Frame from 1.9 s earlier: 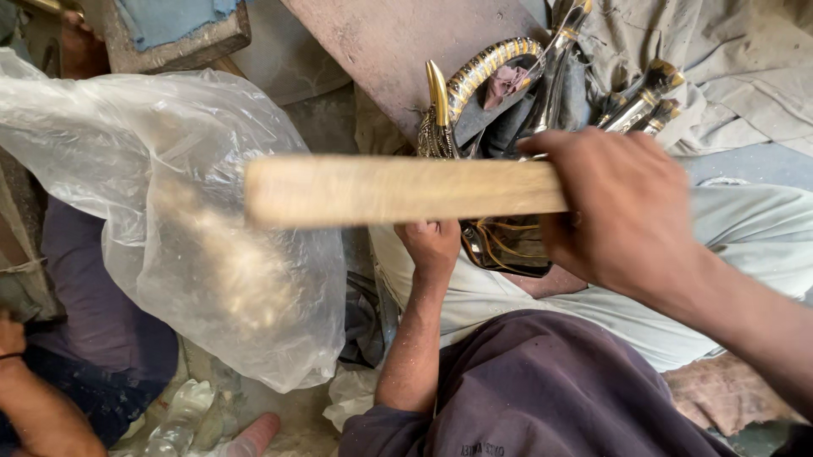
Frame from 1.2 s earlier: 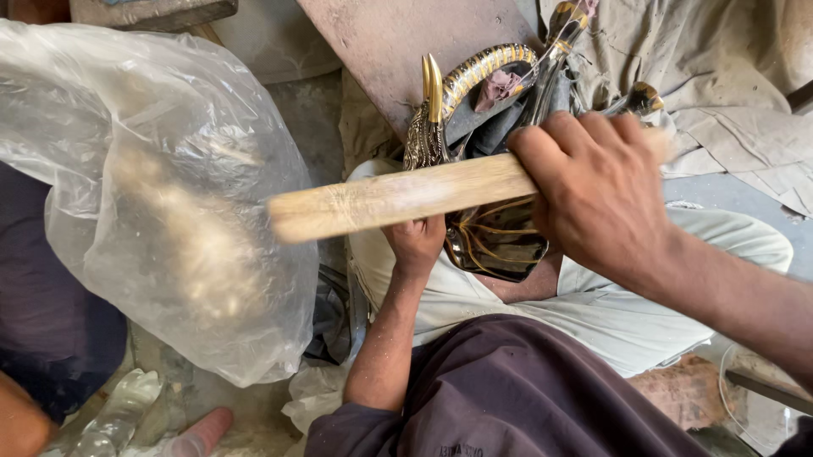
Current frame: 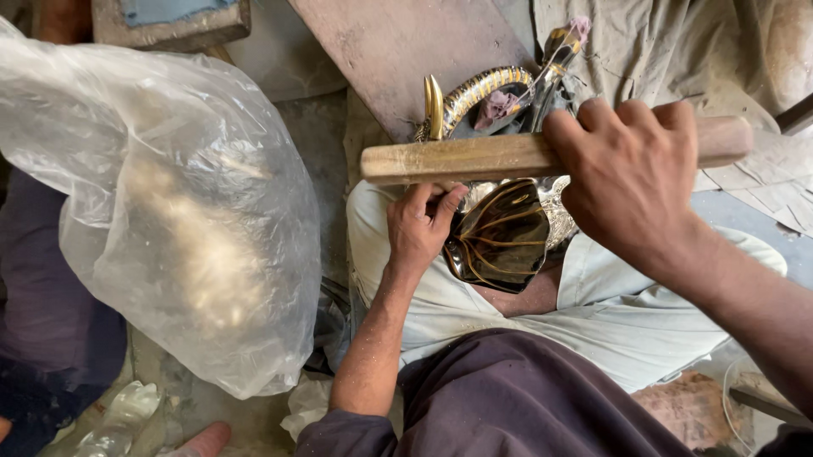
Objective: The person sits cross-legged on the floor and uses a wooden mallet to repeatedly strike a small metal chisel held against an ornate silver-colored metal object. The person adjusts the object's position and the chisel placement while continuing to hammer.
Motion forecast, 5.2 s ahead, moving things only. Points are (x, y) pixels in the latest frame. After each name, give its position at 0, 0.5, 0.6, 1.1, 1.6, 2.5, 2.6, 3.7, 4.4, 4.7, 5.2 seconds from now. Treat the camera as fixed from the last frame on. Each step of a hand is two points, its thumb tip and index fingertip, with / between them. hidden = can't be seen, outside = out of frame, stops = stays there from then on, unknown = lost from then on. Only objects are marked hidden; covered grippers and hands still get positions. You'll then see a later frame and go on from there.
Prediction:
wooden mallet stick: (553, 154) (570, 163) (563, 131) (602, 130) (559, 173) (558, 177) (512, 149) (573, 199) (573, 207) (574, 194) (582, 220)
small metal chisel: (438, 192) (450, 192) (457, 174) (425, 190) (442, 198) (446, 196) (446, 195) (455, 213) (458, 198) (466, 189) (472, 192)
left hand: (463, 189)/(450, 185) (474, 193)/(456, 186) (472, 191)/(458, 176) (443, 195)/(423, 173) (459, 198)/(446, 190) (460, 206)/(450, 201) (462, 206)/(448, 197) (463, 219)/(455, 205) (469, 212)/(466, 189) (467, 210)/(466, 177) (466, 212)/(471, 179)
right hand: (579, 150)/(579, 143) (605, 157)/(601, 151) (617, 166)/(617, 145) (646, 180)/(656, 155) (577, 159)/(583, 159) (593, 168)/(589, 166) (584, 176)/(580, 164) (612, 200)/(604, 190) (621, 227)/(619, 209) (618, 243)/(626, 227) (622, 274)/(633, 240)

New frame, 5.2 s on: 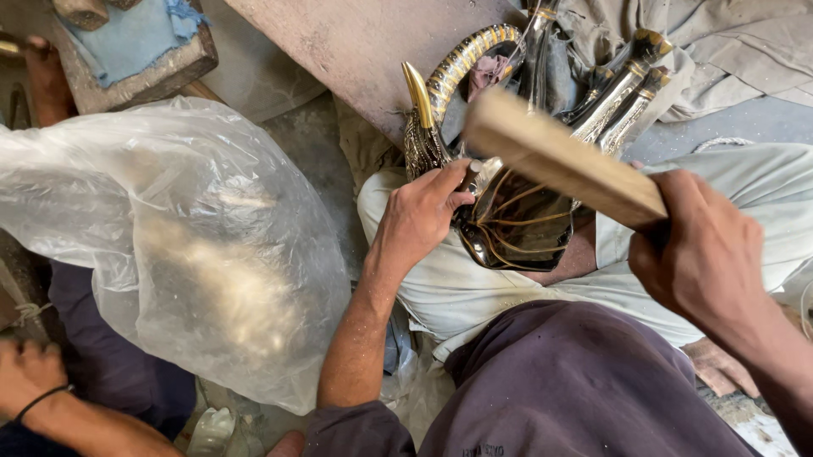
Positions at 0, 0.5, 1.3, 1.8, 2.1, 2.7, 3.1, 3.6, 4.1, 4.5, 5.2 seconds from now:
wooden mallet stick: (594, 178) (643, 157) (657, 154) (655, 163) (677, 168) (546, 203) (586, 170) (550, 193) (542, 187) (651, 104) (471, 150)
small metal chisel: (470, 174) (453, 169) (495, 175) (490, 174) (487, 179) (495, 181) (489, 184) (490, 186) (450, 183) (413, 187) (421, 190)
left hand: (469, 195)/(466, 161) (468, 178)/(457, 151) (467, 187)/(497, 161) (472, 188)/(493, 163) (464, 190)/(490, 167) (460, 195)/(504, 169) (463, 196)/(489, 173) (465, 194)/(497, 172) (456, 187)/(446, 170) (438, 188)/(420, 180) (443, 188)/(427, 179)
right hand: (649, 228)/(655, 189) (604, 298)/(652, 241) (580, 288)/(661, 220) (586, 292)/(673, 228) (580, 298)/(676, 243) (553, 320)/(608, 238) (571, 309)/(635, 240) (562, 315)/(612, 235) (579, 312)/(604, 220) (617, 203)/(674, 163) (560, 159)/(558, 131)

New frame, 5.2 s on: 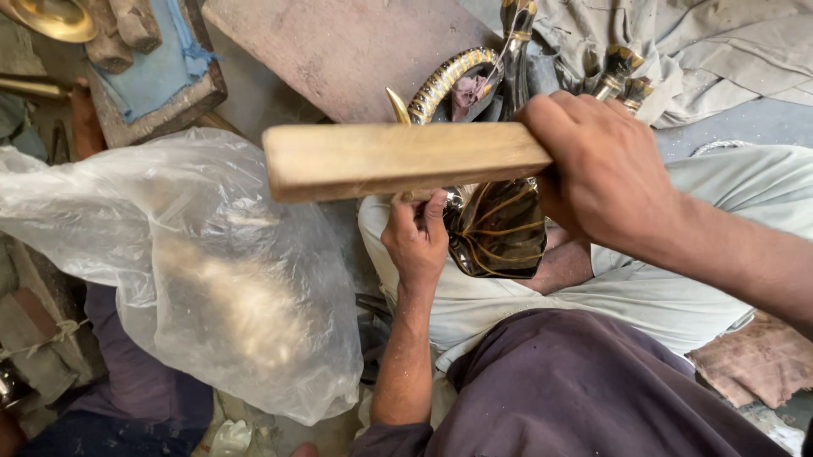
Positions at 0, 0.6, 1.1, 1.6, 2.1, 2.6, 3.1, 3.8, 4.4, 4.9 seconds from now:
wooden mallet stick: (457, 155) (482, 140) (502, 150) (533, 146) (571, 150) (536, 153) (477, 191) (467, 198) (532, 142) (570, 131)
small metal chisel: (420, 197) (427, 192) (434, 196) (434, 199) (422, 199) (423, 235) hidden hidden hidden hidden
left hand: (440, 194)/(426, 187) (449, 196)/(435, 196) (453, 197)/(437, 200) (454, 197)/(437, 197) (444, 197)/(435, 199) (435, 208)/(428, 205) (447, 219)/(428, 208) (438, 223)/(429, 210) (438, 222)/(428, 210) (441, 217)/(440, 212)
right hand: (542, 159)/(536, 132) (563, 147)/(551, 127) (547, 133)/(541, 125) (569, 135)/(556, 126) (612, 138)/(608, 137) (546, 127)/(535, 114) (466, 186)/(472, 173) (496, 189)/(484, 158) (501, 145)/(527, 131) (524, 131)/(556, 129)

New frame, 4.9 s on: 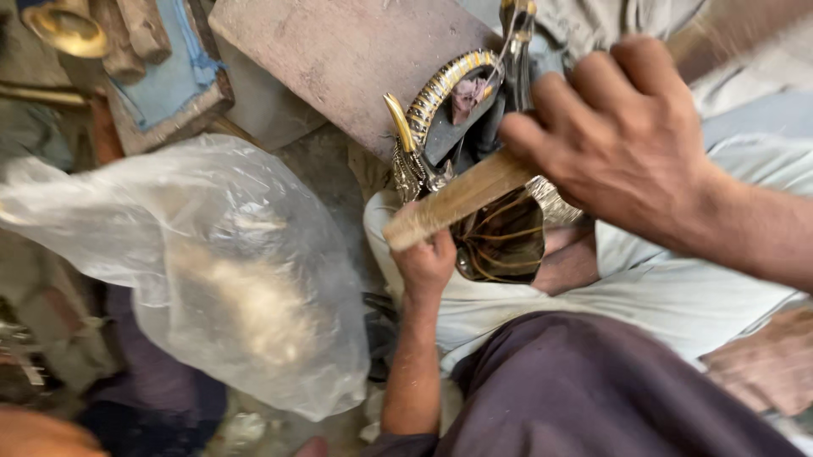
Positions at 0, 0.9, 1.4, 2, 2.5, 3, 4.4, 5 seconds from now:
wooden mallet stick: (572, 124) (383, 181) (437, 164) (542, 116) (649, 102) (604, 91) (603, 106) (598, 102)
small metal chisel: hidden (387, 211) (379, 202) (368, 190) (463, 150) (468, 145) (458, 147) (454, 148)
ornate metal elephant statue: (506, 201) (506, 201) (506, 201) (506, 201) (522, 178) (526, 172) stops
left hand: (442, 211)/(441, 207) (396, 203)/(391, 205) (399, 199)/(395, 197) (385, 183)/(375, 180) (471, 173)/(457, 140) (470, 169)/(458, 147) (467, 168)/(450, 148) (466, 168)/(446, 144)
right hand: (524, 125)/(556, 123) (455, 152)/(403, 116) (441, 156)/(440, 141) (604, 153)/(596, 119) (630, 183)/(665, 153) (628, 181)/(628, 142) (641, 152)/(647, 137) (637, 153)/(637, 137)

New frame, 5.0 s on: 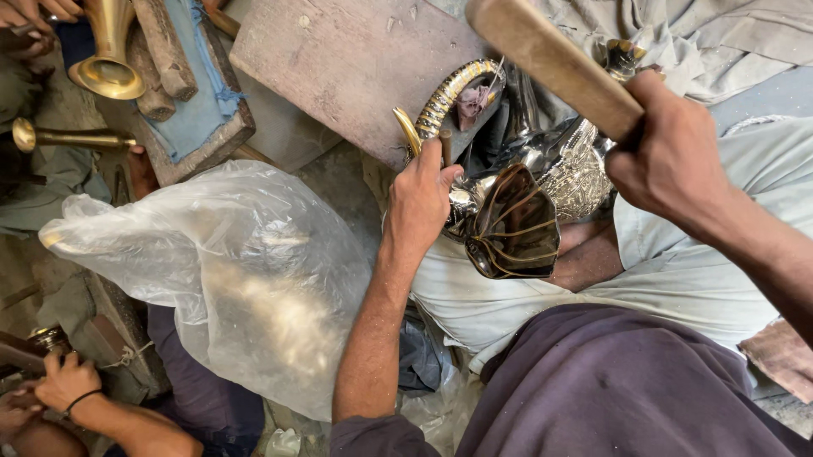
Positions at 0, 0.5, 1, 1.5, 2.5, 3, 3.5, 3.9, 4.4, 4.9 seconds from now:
wooden mallet stick: (584, 86) (610, 122) (588, 102) (583, 92) (566, 88) (595, 75) (467, 90) (440, 101) (441, 57) (430, 85)
small metal chisel: (446, 150) (444, 154) (440, 153) (433, 155) (428, 163) (371, 186) (398, 177) (394, 185) (381, 190) (391, 186)
left hand: (460, 168)/(437, 146) (458, 168)/(438, 147) (456, 166)/(434, 151) (454, 169)/(429, 153) (448, 171)/(424, 156) (389, 179)/(378, 179) (414, 173)/(392, 164) (406, 178)/(401, 185) (394, 188)/(376, 185) (400, 182)/(388, 183)
right hand: (632, 132)/(630, 117) (635, 118)/(633, 107) (643, 122)/(646, 102) (640, 118)/(651, 100) (631, 114)/(631, 84) (655, 117)/(656, 90) (533, 97)/(488, 65) (440, 75)/(438, 87) (449, 60)/(423, 68) (479, 41)/(478, 60)

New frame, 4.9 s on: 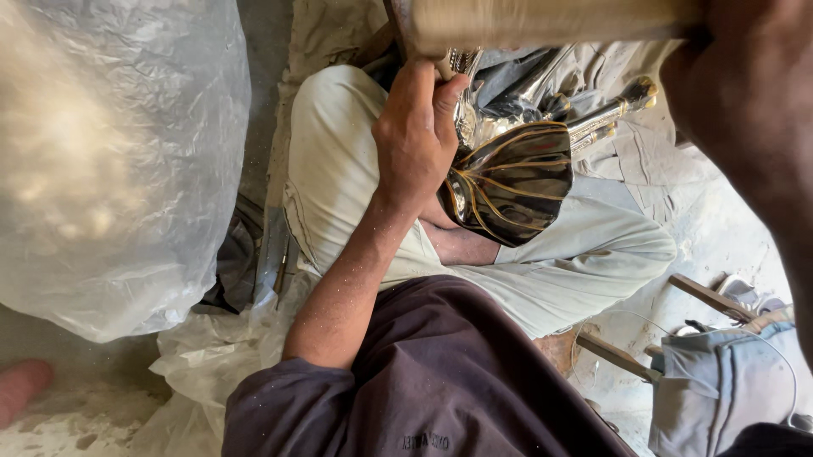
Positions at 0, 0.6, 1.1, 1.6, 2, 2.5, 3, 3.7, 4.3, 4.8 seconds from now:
wooden mallet stick: (597, 19) (576, 10) (589, 29) (601, 44) (481, 108) (588, 124) (718, 101) (604, 81) (617, 110) (681, 125)
small metal chisel: (446, 70) (440, 72) (444, 76) (410, 81) (434, 74) (464, 67) (493, 59) (495, 71) (494, 72) (520, 98)
left hand: (464, 75)/(443, 62) (461, 80)/(440, 62) (466, 87)/(442, 65) (433, 85)/(421, 86) (448, 133)/(442, 118) (412, 89)/(383, 64) (501, 94)/(499, 33) (491, 94)/(501, 48) (495, 91)/(510, 52) (486, 104)/(529, 81)
right hand: (706, 34)/(677, 47) (689, 35)/(671, 48) (685, 43)/(672, 54) (719, 78)/(700, 67) (606, 120)/(604, 66) (643, 155)/(661, 107) (652, 158)/(694, 135) (622, 130)/(651, 98) (627, 176)/(646, 166) (621, 178)/(656, 155)

